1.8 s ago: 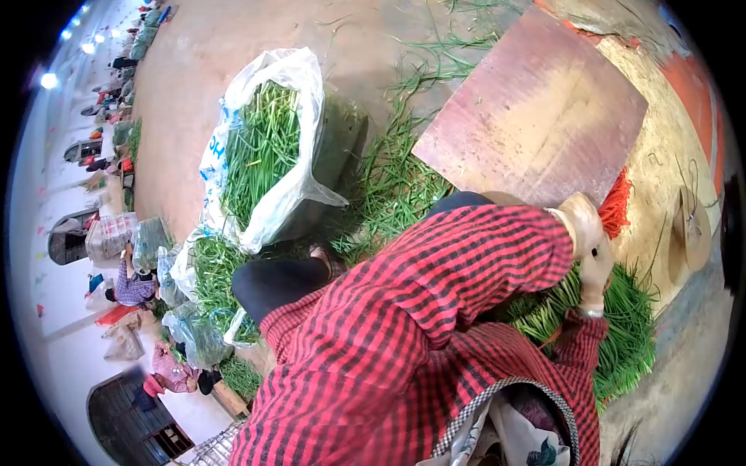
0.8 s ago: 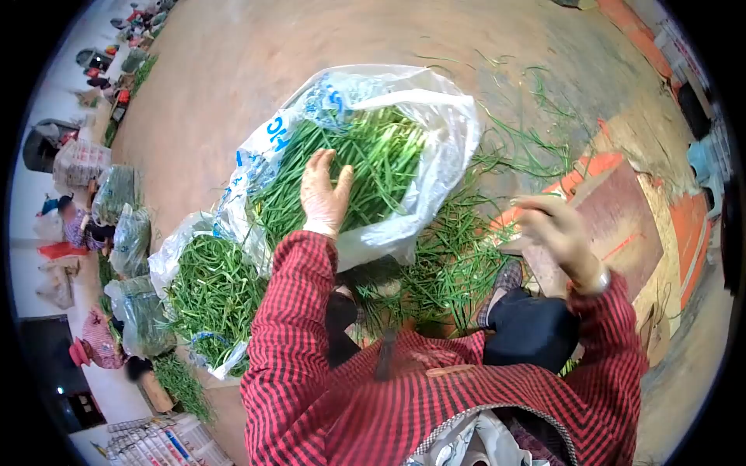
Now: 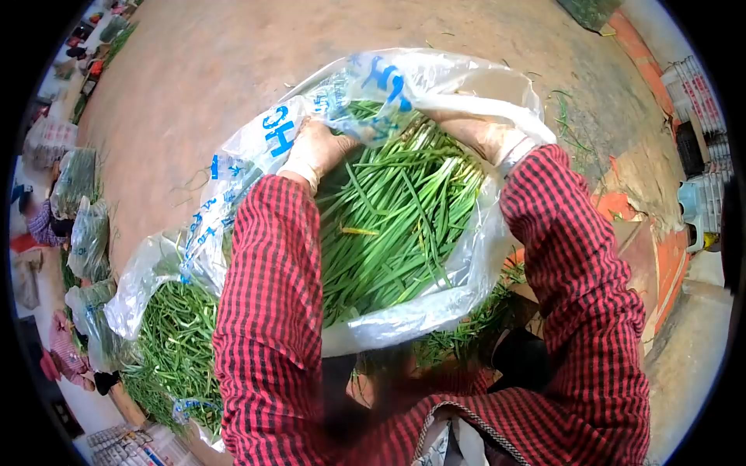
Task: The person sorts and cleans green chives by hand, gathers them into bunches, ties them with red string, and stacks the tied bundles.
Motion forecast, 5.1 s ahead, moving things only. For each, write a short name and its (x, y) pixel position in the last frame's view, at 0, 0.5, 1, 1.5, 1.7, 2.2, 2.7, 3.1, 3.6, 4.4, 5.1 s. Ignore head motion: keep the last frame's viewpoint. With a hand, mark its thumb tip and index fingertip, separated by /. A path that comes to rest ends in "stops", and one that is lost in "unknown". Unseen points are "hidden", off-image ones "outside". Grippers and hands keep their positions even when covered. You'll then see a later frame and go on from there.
bunch of green chives: hidden hidden (340, 121) (221, 202) (241, 223) (189, 389) outside (522, 405) (486, 363) (479, 337) (461, 404)
left hand: (370, 131)/(344, 104) (367, 131)/(339, 114) (375, 137)/(361, 105) (243, 210)/(228, 186) (274, 239)/(251, 197) (211, 375)/(213, 336) outside (483, 384)/(519, 376) (506, 359)/(520, 356) (480, 388)/(494, 383) (469, 392)/(476, 395)
right hand: (412, 110)/(419, 95) (399, 99)/(397, 86) (354, 116)/(333, 105) (326, 177)/(309, 76) (253, 279)/(217, 143) outside/(137, 455) outside/(406, 438) (511, 407)/(527, 355) (459, 369)/(485, 342) (512, 338)/(526, 317) (484, 418)/(477, 408)

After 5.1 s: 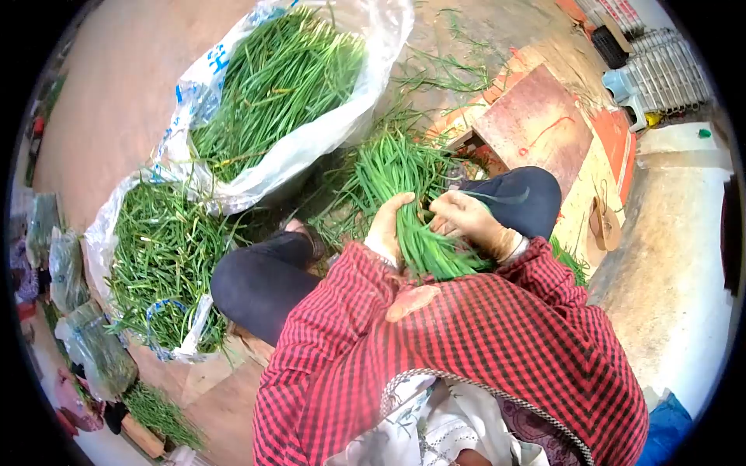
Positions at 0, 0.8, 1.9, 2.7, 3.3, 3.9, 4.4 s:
bunch of green chives: (410, 210) (349, 223) (323, 261) (328, 263) (344, 259) (374, 274) (360, 267)
left hand: (413, 197)/(423, 201) (362, 312)/(356, 267) (350, 343)/(340, 314) (344, 349)/(334, 319) (352, 348)/(337, 307) (364, 334)/(349, 290) (347, 347)/(328, 311)
right hand: (435, 206)/(429, 211) (406, 117)/(405, 113) (365, 193)/(369, 176) (399, 182)/(391, 180) (404, 176)/(398, 169) (343, 245)/(326, 231) (424, 127)/(421, 125)

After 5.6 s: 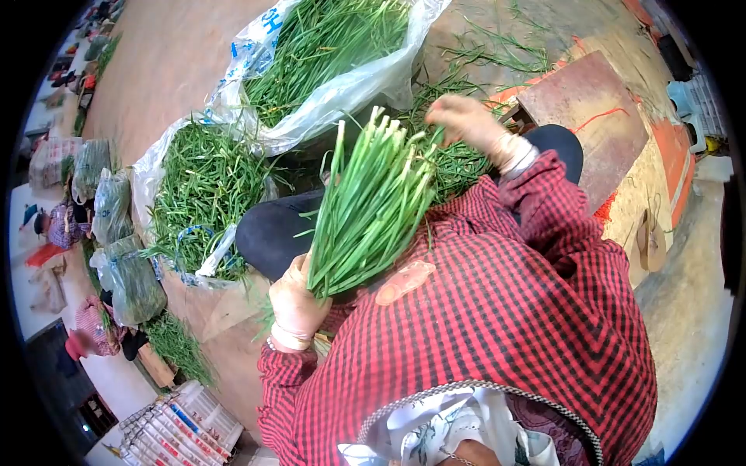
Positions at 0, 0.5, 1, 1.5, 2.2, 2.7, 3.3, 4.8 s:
bunch of green chives: (364, 212) (365, 213) (375, 218) (372, 219) (374, 222) (377, 227) (381, 227) (374, 219)
left hand: (325, 290)/(319, 249) (325, 288)/(318, 245) (337, 288)/(334, 250) (332, 290)/(329, 252) (322, 289)/(321, 248) (310, 287)/(334, 249) (312, 282)/(337, 253) (330, 274)/(315, 236)
right hand: (430, 117)/(430, 119) (420, 159)/(416, 156) (434, 172)/(419, 143) (444, 157)/(438, 108) (440, 183)/(434, 174) (433, 157)/(433, 154) (441, 175)/(438, 164) (436, 143)/(433, 137)

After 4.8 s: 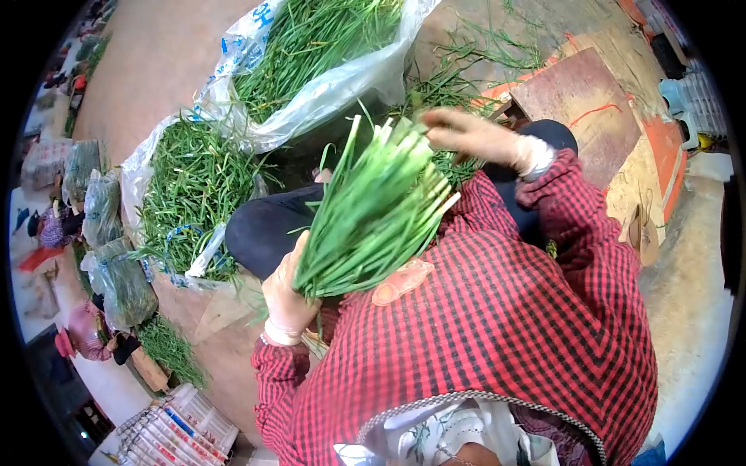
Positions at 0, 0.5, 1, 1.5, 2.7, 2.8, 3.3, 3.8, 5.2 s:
bunch of green chives: (367, 216) (301, 204) (339, 197) (351, 201) (340, 197) (341, 198) (355, 202) (368, 213) (363, 214)
left hand: (323, 273)/(306, 233) (309, 278)/(294, 247) (346, 274)/(333, 240) (354, 275)/(339, 234) (341, 281)/(349, 250) (335, 286)/(349, 259) (349, 275)/(357, 260) (343, 297)/(348, 271) (345, 298)/(348, 273)
right hand: (430, 137)/(426, 131) (442, 102)/(444, 78) (374, 128)/(375, 116) (383, 138)/(381, 117) (382, 138)/(372, 123) (378, 147)/(354, 129) (383, 150)/(368, 133) (435, 133)/(427, 125) (417, 162)/(408, 146)

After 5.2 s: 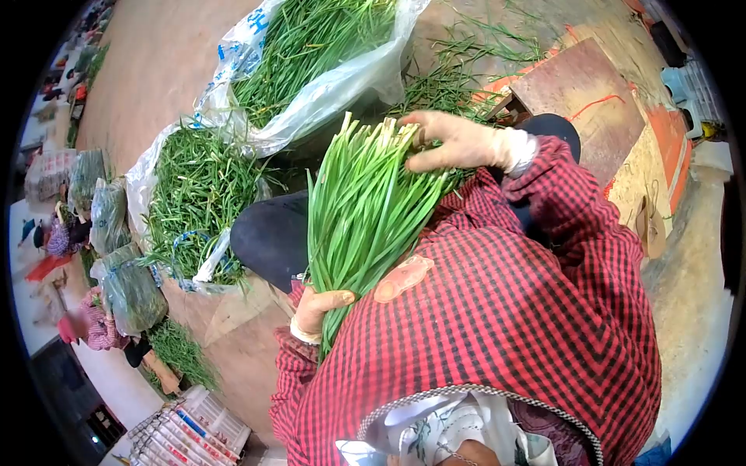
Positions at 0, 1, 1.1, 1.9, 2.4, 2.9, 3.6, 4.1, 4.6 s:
bunch of green chives: (364, 216) (365, 228) (371, 227) (313, 199) (314, 184) (414, 86) (385, 167) (392, 186) (399, 193)
left hand: (348, 300)/(351, 274) (354, 301)/(356, 269) (358, 301)/(361, 270) (308, 285)/(328, 255) (327, 280)/(326, 247) (454, 182)/(399, 107) (307, 139)/(337, 96) (300, 150)/(326, 87) (314, 165)/(340, 101)
right hand: (415, 163)/(406, 146) (380, 190)/(378, 176) (383, 180)/(379, 169) (400, 122)/(401, 131) (433, 149)/(428, 109) (407, 88)/(394, 74) (398, 199)/(399, 127) (371, 126)/(363, 90) (302, 79)/(299, 65)

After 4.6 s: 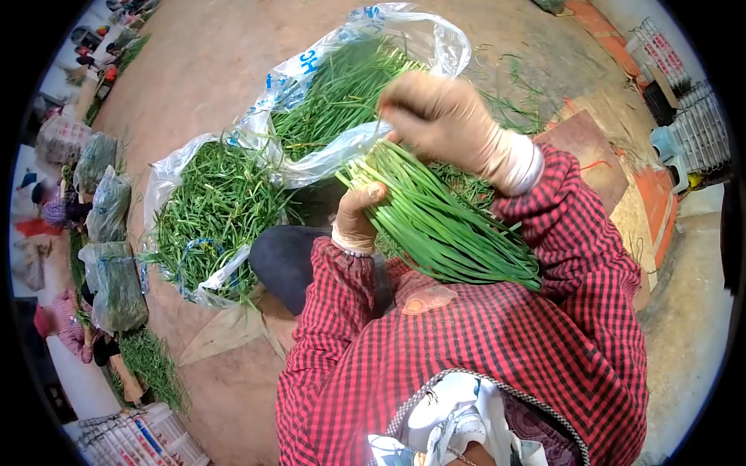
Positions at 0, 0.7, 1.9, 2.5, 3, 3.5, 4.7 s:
bunch of green chives: (434, 224) (450, 220) (498, 256) (379, 132) (646, 50) (603, 148) (560, 117)
left hand: (374, 189)/(394, 146) (380, 183)/(393, 130) (390, 169)/(406, 132) (234, 49)/(223, 30) unknown
right hand: (388, 119)/(386, 108) (423, 118)/(419, 80) (390, 215)/(360, 131) (473, 190)/(471, 164) unknown

